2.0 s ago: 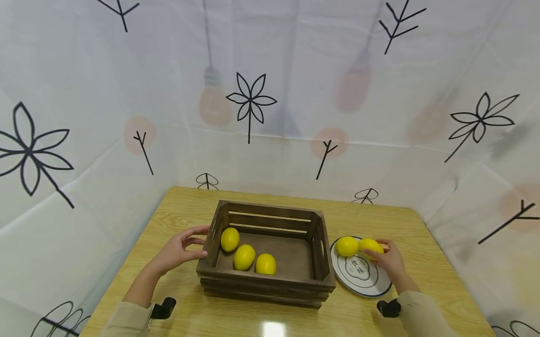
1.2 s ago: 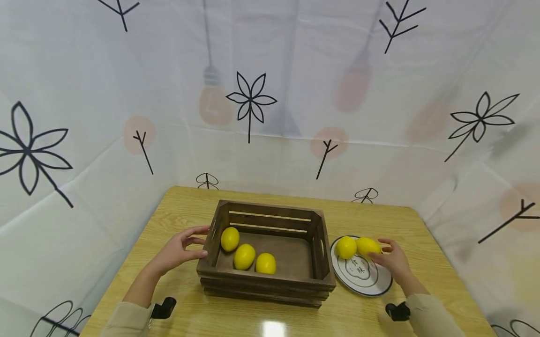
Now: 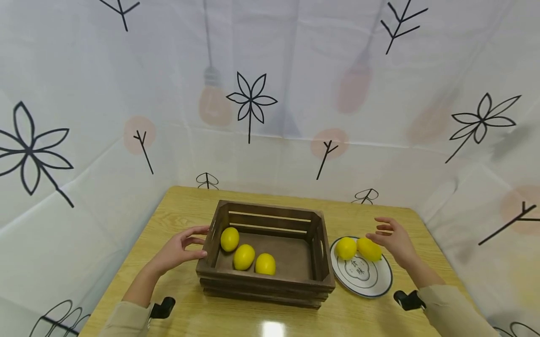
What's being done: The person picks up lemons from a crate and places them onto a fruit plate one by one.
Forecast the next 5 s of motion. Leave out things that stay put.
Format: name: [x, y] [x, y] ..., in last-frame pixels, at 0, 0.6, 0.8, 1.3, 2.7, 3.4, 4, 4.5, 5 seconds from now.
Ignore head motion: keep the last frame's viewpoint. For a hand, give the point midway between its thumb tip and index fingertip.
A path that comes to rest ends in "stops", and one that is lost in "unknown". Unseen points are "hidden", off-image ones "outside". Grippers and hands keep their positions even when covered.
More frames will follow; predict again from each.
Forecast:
right hand: [379, 228] [366, 218] [360, 215] [348, 207] [309, 196] [290, 201] [274, 217] [268, 235] [270, 258]

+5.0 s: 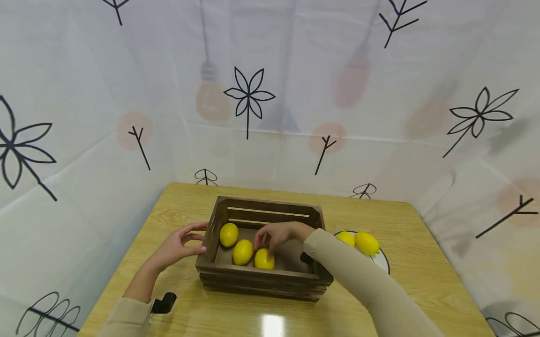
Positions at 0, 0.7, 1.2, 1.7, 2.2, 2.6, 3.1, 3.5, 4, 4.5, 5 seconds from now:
yellow lemon: [264, 259] [264, 261] [267, 259] [263, 248] [262, 226] [266, 218] [278, 206] [295, 206] [315, 212] [330, 212] [341, 217]
right hand: [269, 255] [273, 263] [274, 261] [272, 248] [271, 227] [276, 218] [289, 207] [305, 208] [325, 213] [341, 214] [351, 218]

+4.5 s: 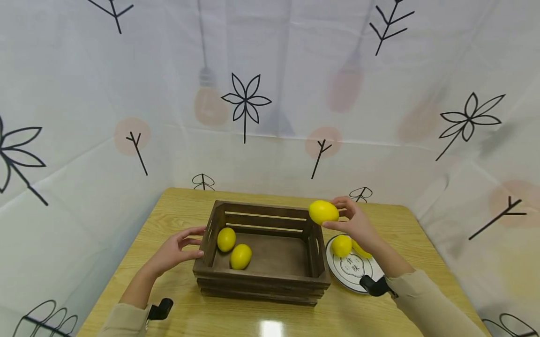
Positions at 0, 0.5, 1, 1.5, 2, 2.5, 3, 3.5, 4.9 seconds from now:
yellow lemon: [324, 213] [334, 216] [344, 223] [353, 228] [359, 235] [365, 245] [366, 255] [365, 262] [362, 259]
right hand: [335, 215] [345, 219] [356, 225] [364, 230] [370, 236] [376, 247] [378, 258] [375, 263] [381, 246]

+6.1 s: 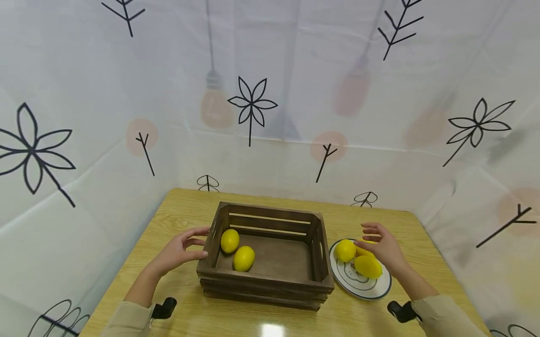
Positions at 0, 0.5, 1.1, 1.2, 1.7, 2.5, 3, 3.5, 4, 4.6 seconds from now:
right hand: [366, 233] [359, 228] [348, 220] [346, 219] [337, 212] [319, 208] [308, 205] [299, 202] [285, 203] [269, 211]

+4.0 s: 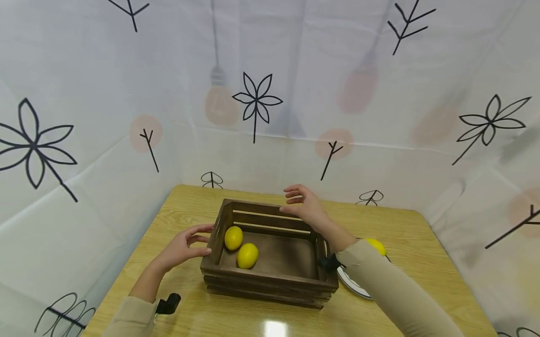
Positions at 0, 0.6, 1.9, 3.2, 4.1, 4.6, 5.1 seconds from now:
yellow lemon: [247, 256] [247, 256] [246, 255] [241, 251] [239, 234] [250, 220] [271, 210]
right hand: [289, 201] [273, 209] [256, 250] [251, 253] [249, 235] [260, 222] [281, 212]

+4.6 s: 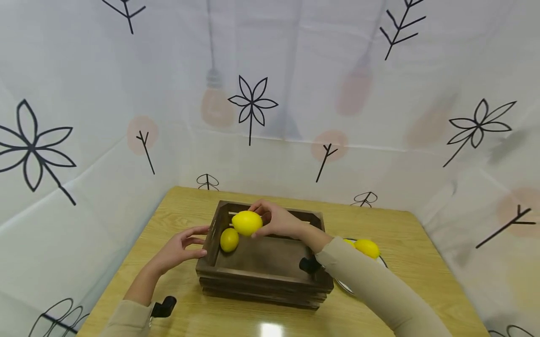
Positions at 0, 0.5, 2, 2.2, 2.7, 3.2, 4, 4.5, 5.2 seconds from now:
yellow lemon: [247, 223] [268, 212] [312, 210] [318, 211] [332, 214] [342, 218] [349, 232] [347, 241] [347, 259]
right hand: [257, 225] [277, 214] [322, 213] [328, 214] [341, 217] [352, 221] [360, 234] [357, 244] [358, 261]

